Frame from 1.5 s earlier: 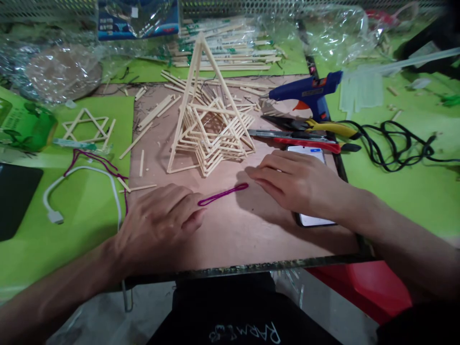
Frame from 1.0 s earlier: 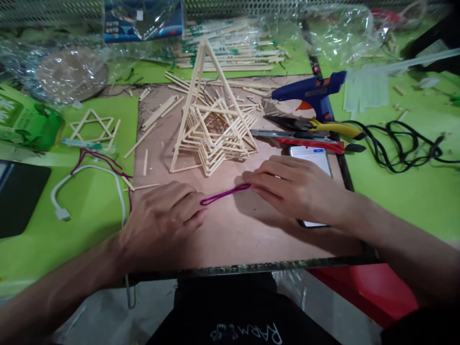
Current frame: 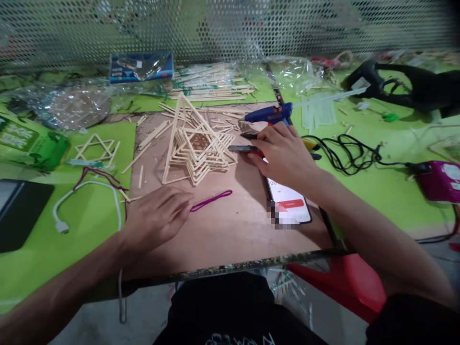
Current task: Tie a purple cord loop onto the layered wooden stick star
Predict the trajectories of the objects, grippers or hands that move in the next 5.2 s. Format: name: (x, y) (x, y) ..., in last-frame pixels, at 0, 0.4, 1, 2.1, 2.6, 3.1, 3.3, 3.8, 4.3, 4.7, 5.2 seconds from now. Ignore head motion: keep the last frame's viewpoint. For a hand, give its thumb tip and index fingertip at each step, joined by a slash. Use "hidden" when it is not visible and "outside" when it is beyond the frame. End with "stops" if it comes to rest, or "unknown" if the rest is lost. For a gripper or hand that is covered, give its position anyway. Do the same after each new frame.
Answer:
red utility knife: (260, 151) (258, 150) (265, 177) (257, 185) (258, 184) (258, 183) (258, 183) (257, 183) (264, 181) (258, 184) (261, 182)
folded purple cord bundle: (211, 199) (211, 199) (225, 192) stops
left hand: (185, 206)/(192, 199) (187, 206)/(193, 198) (219, 228)/(228, 209) (216, 227)/(230, 208) (216, 232)/(230, 206) (213, 226)/(230, 207) (215, 230)/(230, 207) (215, 232)/(230, 207) (217, 231)/(230, 207) (217, 230)/(230, 206) (213, 232)/(230, 209)
right hand: (250, 154)/(253, 145) (249, 152)/(252, 147) (278, 179)/(260, 175) (265, 190)/(247, 187) (268, 184)/(252, 185) unknown

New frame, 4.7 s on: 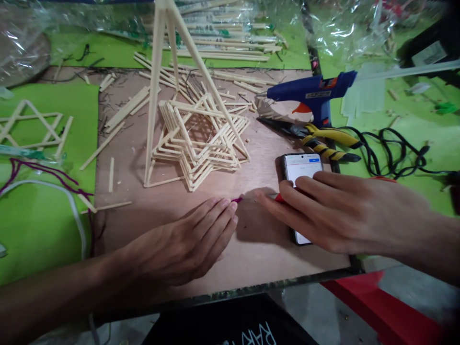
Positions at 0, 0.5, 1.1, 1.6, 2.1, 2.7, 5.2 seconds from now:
red utility knife: (280, 198) (285, 196) (304, 207) hidden (166, 295) (117, 247) hidden
folded purple cord bundle: (235, 200) (235, 200) (230, 204) (215, 252) (196, 239) (181, 230) (186, 225)
left hand: (218, 252)/(238, 224) (214, 255)/(237, 227) (222, 255)/(239, 222) (216, 244)/(240, 193) (144, 328)/(161, 270) (118, 248)/(128, 239) unknown
right hand: (292, 201)/(267, 198) (303, 198)/(274, 195) (317, 204)/(282, 198) (304, 295)/(295, 276) (240, 267)/(215, 243) (215, 248)/(197, 234) (213, 243)/(196, 229)

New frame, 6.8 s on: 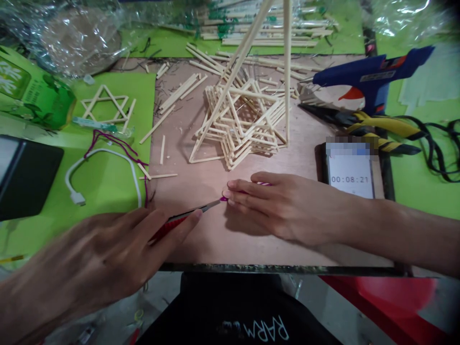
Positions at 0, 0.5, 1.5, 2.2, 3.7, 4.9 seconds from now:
red utility knife: (171, 224) (148, 216) (152, 252) stops
folded purple cord bundle: (225, 197) (225, 198) (256, 186) (268, 187) (287, 198) (285, 193)
left hand: (144, 237)/(200, 220) (155, 225)/(185, 208) (248, 191)/(251, 186) (265, 194)/(285, 165) (275, 213)/(304, 189) (265, 208)/(270, 183)
right hand: (251, 214)/(234, 206) (251, 212)/(234, 208) (279, 183)/(269, 178) (294, 196)/(280, 188) (286, 220)/(286, 198) (326, 187)/(319, 190)

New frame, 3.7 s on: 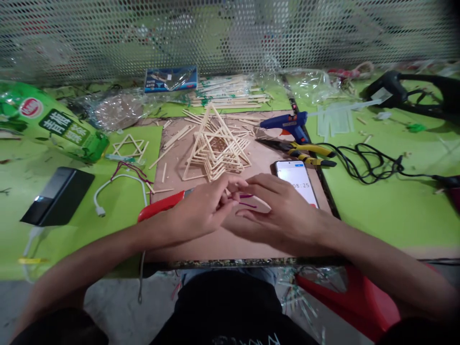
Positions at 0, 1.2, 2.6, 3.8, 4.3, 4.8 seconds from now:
single purple cord strand: hidden (247, 188) (253, 175) stops
left hand: (233, 204)/(245, 186) (229, 203)/(228, 185) (227, 195)/(227, 174) (216, 165)/(202, 118) (214, 162)/(197, 121) (191, 170)/(197, 143)
right hand: (241, 209)/(241, 195) (257, 184)/(256, 187) (268, 166)/(269, 169) (263, 168)/(263, 171) (260, 170)/(260, 174) (261, 170)/(261, 174)

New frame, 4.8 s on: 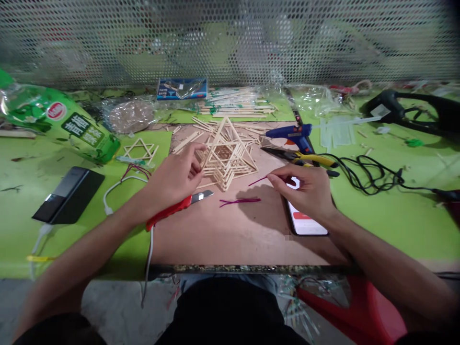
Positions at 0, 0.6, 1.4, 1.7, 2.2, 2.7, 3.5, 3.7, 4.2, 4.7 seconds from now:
layered wooden stick star with tripod frame: (225, 158) (232, 178) (235, 182) stops
single purple cord strand: (261, 179) (261, 179) (267, 177) (245, 178) (249, 174) (247, 176) (246, 176) (246, 177) (247, 176) (251, 179)
left hand: (201, 175)/(208, 149) (241, 215)/(235, 188) (221, 207)/(224, 204) (220, 197)/(223, 193) (227, 194)/(230, 187) (229, 189)/(229, 179) (231, 186)/(229, 177) (230, 186)/(228, 176) (230, 187)/(230, 178) (232, 187)/(232, 180)
right hand: (269, 177)/(269, 181) (269, 177)/(266, 179) (274, 175)/(273, 177) (255, 174)/(251, 179) (262, 175)/(258, 176) (259, 176)/(258, 179) (258, 175)/(256, 177) (258, 175)/(255, 180) (262, 173)/(258, 177) (259, 176)/(258, 179)

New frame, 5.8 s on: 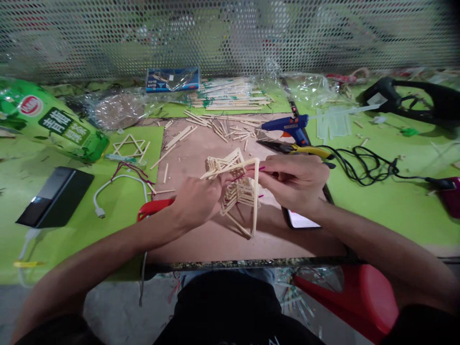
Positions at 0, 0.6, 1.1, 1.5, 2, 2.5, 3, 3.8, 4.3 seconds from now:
single purple cord strand: (243, 174) (245, 182) (254, 170) (254, 170) (249, 170) (238, 165) (234, 162) (236, 159) (239, 156)
left hand: (224, 185)/(226, 176) (223, 190)/(226, 178) (225, 187)/(226, 178) (224, 186)/(225, 178) (222, 190)/(225, 177) (223, 187)/(225, 177) (219, 186)/(221, 178) (217, 185)/(217, 180) (218, 184)/(218, 180)
right hand: (249, 174)/(250, 174) (250, 177)/(254, 178) (264, 166)/(267, 165) (267, 165)/(267, 167) (258, 165)/(258, 168) (238, 156)/(236, 161) (231, 142)/(233, 145) (221, 147)/(227, 146) (222, 152)/(227, 151)

